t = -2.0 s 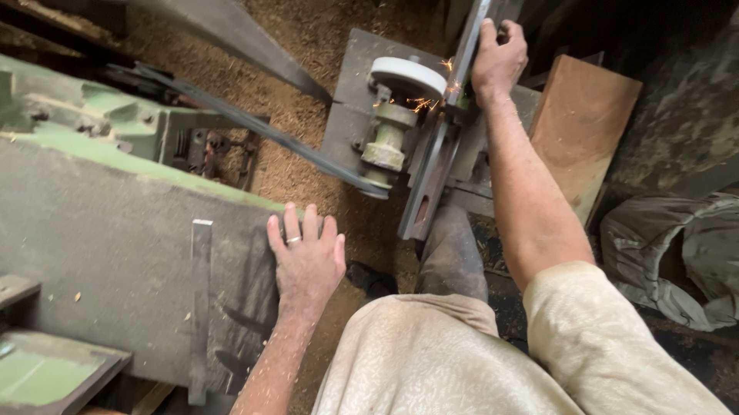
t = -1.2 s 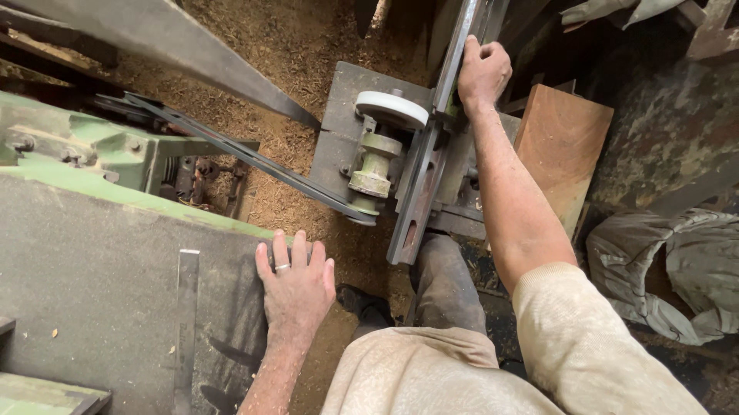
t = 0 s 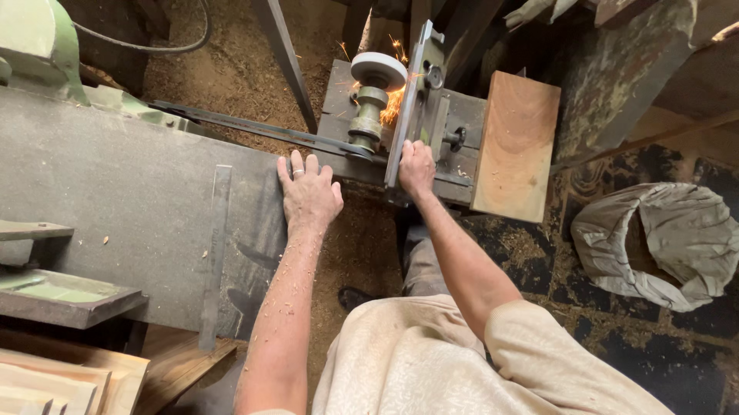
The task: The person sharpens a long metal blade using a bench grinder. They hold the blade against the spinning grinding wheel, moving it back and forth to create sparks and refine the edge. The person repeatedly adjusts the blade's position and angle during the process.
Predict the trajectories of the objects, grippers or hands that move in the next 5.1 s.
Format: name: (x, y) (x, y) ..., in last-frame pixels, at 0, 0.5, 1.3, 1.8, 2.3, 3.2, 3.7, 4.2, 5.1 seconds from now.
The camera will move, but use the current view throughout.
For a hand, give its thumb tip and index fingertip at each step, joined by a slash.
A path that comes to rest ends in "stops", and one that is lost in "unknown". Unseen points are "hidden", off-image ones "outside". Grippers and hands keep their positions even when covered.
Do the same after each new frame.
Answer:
long metal blade in sliding holder: (416, 110) (409, 147) (406, 154) (411, 122) (418, 89) (426, 44) (425, 30) (424, 19) (426, 7)
left hand: (338, 185)/(323, 174) (336, 186)/(321, 174) (337, 185)/(322, 171) (337, 184)/(324, 171) (337, 182)/(323, 170) (339, 174)/(325, 162) (338, 171)/(324, 158) (337, 164)/(323, 152) (335, 162)/(321, 148)
right hand: (409, 142)/(410, 150) (398, 182)/(400, 190) (401, 172)/(398, 190) (408, 145)/(406, 164) (414, 112)/(412, 132) (425, 67)/(423, 86) (427, 49)/(427, 70) (430, 33)/(431, 55) (432, 25)/(434, 47)

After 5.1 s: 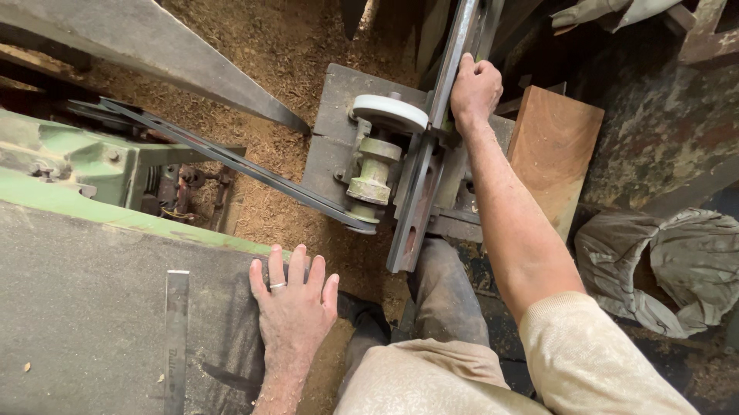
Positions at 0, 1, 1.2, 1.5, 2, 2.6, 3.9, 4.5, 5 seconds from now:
long metal blade in sliding holder: (463, 29) (460, 50) (460, 50) (459, 54) (459, 59) (458, 63) (447, 95) (440, 125) (431, 155)
left hand: (333, 278)/(315, 257) (338, 137)/(332, 143) (335, 139)/(331, 145) (335, 136)/(328, 139) (336, 136)/(330, 140) (335, 132)/(328, 137) (332, 135)/(324, 140) (331, 139)/(324, 142) (329, 142)/(322, 147)
right hand: (468, 56)/(467, 85) (468, 66)/(459, 89) (467, 66)/(460, 90) (465, 69)/(458, 90) (465, 75)/(458, 95) (462, 82)/(456, 101) (448, 125)/(443, 140) (438, 159)/(436, 172) (426, 193)/(425, 205)

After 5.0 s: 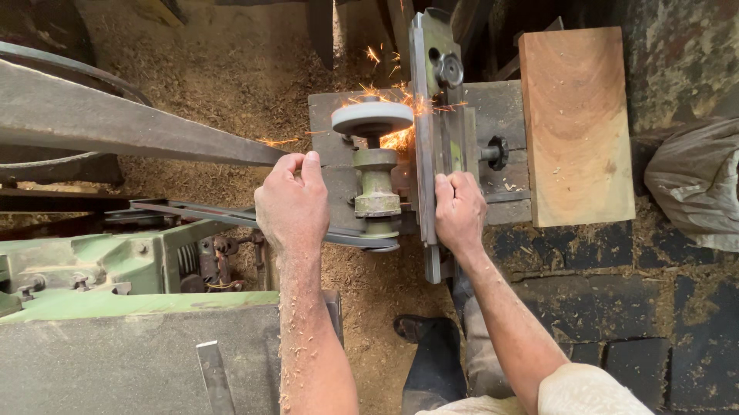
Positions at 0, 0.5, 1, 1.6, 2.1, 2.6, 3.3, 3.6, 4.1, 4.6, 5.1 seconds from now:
long metal blade in sliding holder: (433, 134) (437, 176) (442, 210) (443, 237) (446, 217) (434, 135) (429, 59) (431, 40) (428, 21) (428, 23) (429, 33)
left hand: (310, 155)/(308, 163) (313, 155)/(310, 163) (314, 156)/(312, 165) (322, 166)/(315, 171) (329, 173)/(323, 179) (367, 185)/(361, 189) (382, 198)/(377, 200) (383, 197)/(378, 200) (382, 197)/(377, 200) (372, 184)/(369, 187) (370, 182)/(366, 186)
right hand: (443, 177)/(446, 191) (445, 221)/(449, 232) (449, 258)/(452, 266) (449, 284)/(454, 286) (452, 254)/(452, 250) (447, 177)/(447, 179) (441, 88)/(443, 100) (443, 60)/(446, 74) (443, 27)/(448, 43) (441, 33)/(445, 55) (442, 51)/(444, 72)

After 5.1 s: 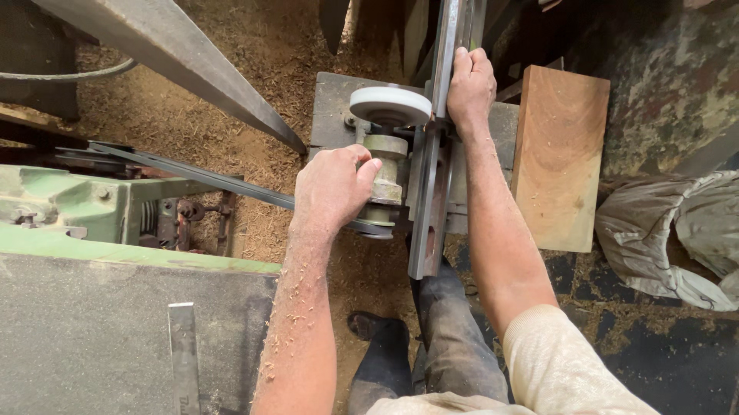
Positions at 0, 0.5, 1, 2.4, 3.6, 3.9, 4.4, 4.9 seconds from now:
long metal blade in sliding holder: (455, 28) (454, 37) (456, 53) (445, 102) (436, 178) (434, 195) (432, 219) (432, 233)
right hand: (464, 49)/(460, 70) (461, 64)/(460, 85) (458, 87)/(458, 104) (446, 148)/(447, 162) (433, 228)/(436, 237) (429, 247)/(434, 256) (427, 269)/(432, 276) (424, 279)/(435, 273)

